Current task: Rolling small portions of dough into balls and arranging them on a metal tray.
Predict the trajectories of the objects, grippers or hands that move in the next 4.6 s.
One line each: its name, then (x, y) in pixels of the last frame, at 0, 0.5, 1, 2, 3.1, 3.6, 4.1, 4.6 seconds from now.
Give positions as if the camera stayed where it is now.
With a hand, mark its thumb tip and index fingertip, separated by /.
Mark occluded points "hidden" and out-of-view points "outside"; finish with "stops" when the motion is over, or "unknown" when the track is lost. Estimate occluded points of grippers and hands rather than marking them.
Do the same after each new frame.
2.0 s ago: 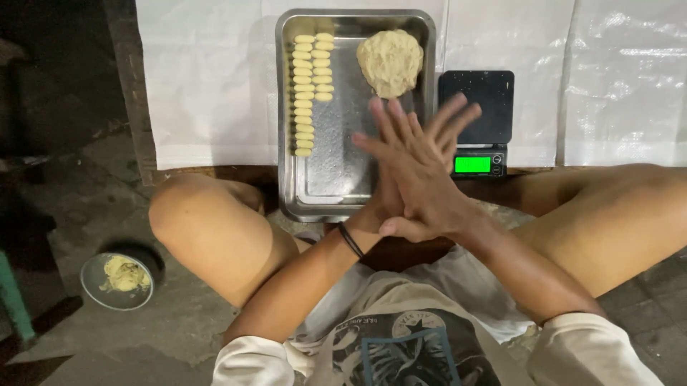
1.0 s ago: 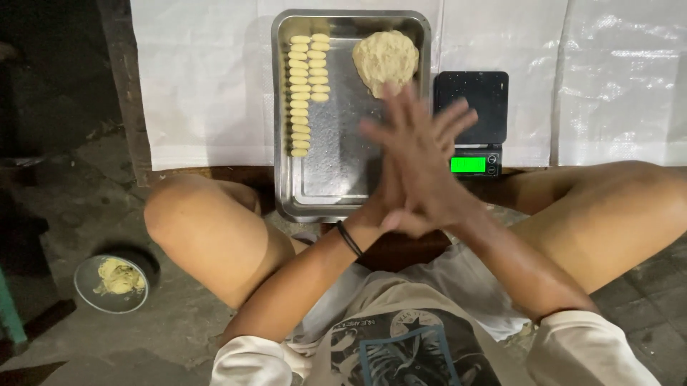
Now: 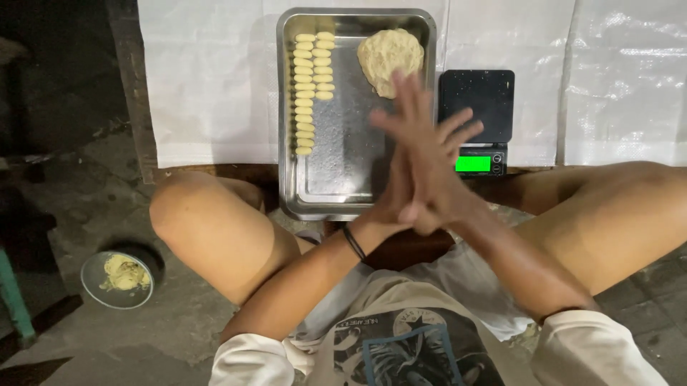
left hand: (413, 172)/(421, 94) (376, 117)/(443, 83) (415, 197)/(426, 101) (432, 150)/(442, 96) (416, 140)/(435, 94) (379, 112)/(432, 79) (416, 160)/(414, 90) (384, 118)/(418, 67)
right hand: (399, 214)/(371, 121) (389, 199)/(386, 106) (388, 205)/(374, 109) (389, 186)/(387, 87) (384, 197)/(373, 103) (392, 166)/(390, 84) (390, 188)/(380, 93) (378, 175)/(382, 89)

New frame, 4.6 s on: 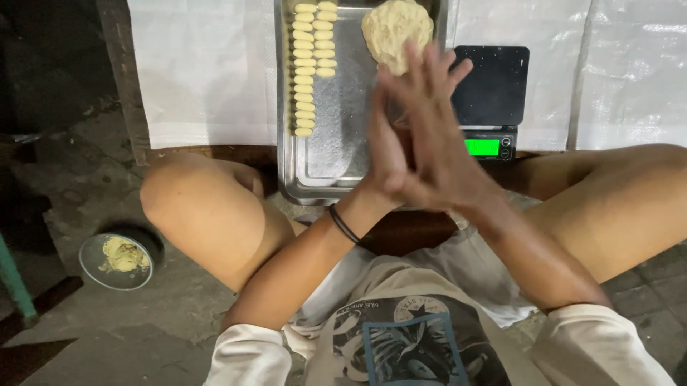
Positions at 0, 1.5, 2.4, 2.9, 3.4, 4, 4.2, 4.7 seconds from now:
left hand: (390, 100)/(428, 43) (420, 113)/(428, 50) (408, 124)/(433, 58) (419, 157)/(411, 64) (410, 109)/(412, 51) (377, 79)/(440, 41) (443, 138)/(428, 60) (401, 117)/(412, 46)
right hand: (383, 163)/(389, 67) (387, 154)/(391, 46) (374, 172)/(385, 58) (383, 163)/(389, 52) (386, 153)/(388, 48) (372, 165)/(379, 56) (386, 157)/(391, 47) (390, 153)/(400, 50)

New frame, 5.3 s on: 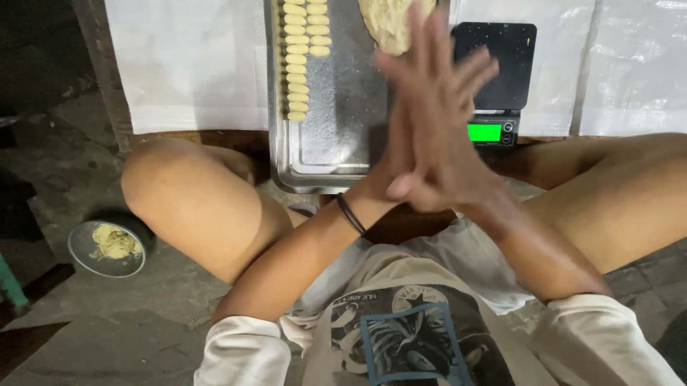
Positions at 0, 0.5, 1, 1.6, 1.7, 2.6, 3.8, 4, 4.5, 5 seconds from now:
left hand: (431, 157)/(424, 44) (406, 79)/(462, 35) (445, 123)/(417, 50) (437, 139)/(434, 61) (408, 193)/(410, 39) (434, 126)/(442, 54) (406, 99)/(449, 46) (400, 88)/(456, 44) (389, 92)/(424, 41) (367, 77)/(425, 19)
right hand: (412, 140)/(417, 21) (416, 124)/(431, 18) (402, 171)/(386, 53) (428, 139)/(415, 19) (415, 157)/(405, 34) (422, 143)/(405, 27) (389, 159)/(379, 53) (410, 125)/(417, 18) (406, 146)/(411, 27) (425, 163)/(412, 45)

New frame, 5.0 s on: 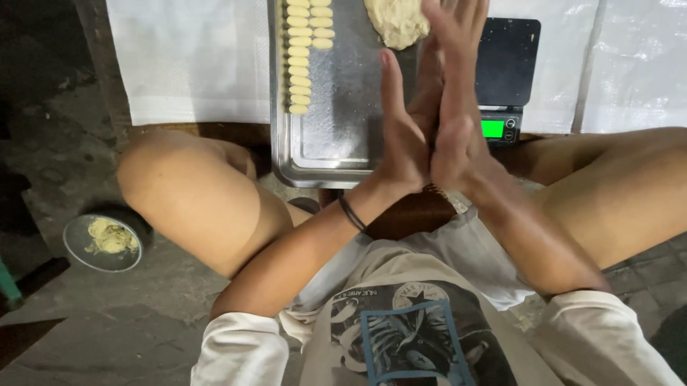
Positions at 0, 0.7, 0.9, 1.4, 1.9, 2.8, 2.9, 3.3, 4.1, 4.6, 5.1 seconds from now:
small oval dough piece: hidden hidden hidden hidden hidden hidden (458, 112) (451, 70) (459, 61) (463, 55) (379, 86)
left hand: (369, 74)/(428, 16) (411, 83)/(459, 35) (409, 80)/(463, 23) (430, 95)/(461, 86) (424, 85)/(425, 107) (433, 76)/(452, 52) (456, 91)/(477, 37) (468, 79)/(464, 40) (478, 105)/(465, 69) (473, 91)/(448, 61) (480, 110)/(482, 95)
right hand: (428, 162)/(417, 42) (532, 66)/outside (530, 61)/outside (508, 75)/outside (459, 95)/(453, 11) (462, 62)/outside (481, 27)/outside (512, 24)/(508, 0) (472, 129)/(470, 79) (471, 88)/(467, 50) (379, 91)/(377, 77)

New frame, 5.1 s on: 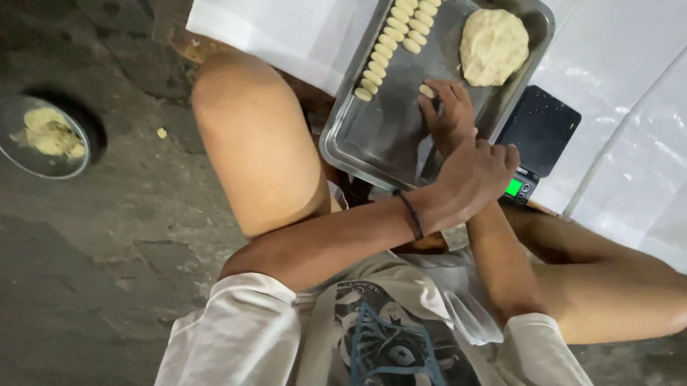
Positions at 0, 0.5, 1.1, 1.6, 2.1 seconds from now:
small oval dough piece: (427, 91) (415, 51) (409, 48) stops
left hand: (497, 158)/(507, 146) (518, 168)/(535, 143) (506, 174)/(528, 143) (492, 151)/(502, 116) (482, 154)/(498, 128)
right hand: (418, 97)/(425, 83) (414, 60)/(417, 47) (429, 55)/(435, 43) (503, 43)/(524, 5) (519, 28)/(520, 31)

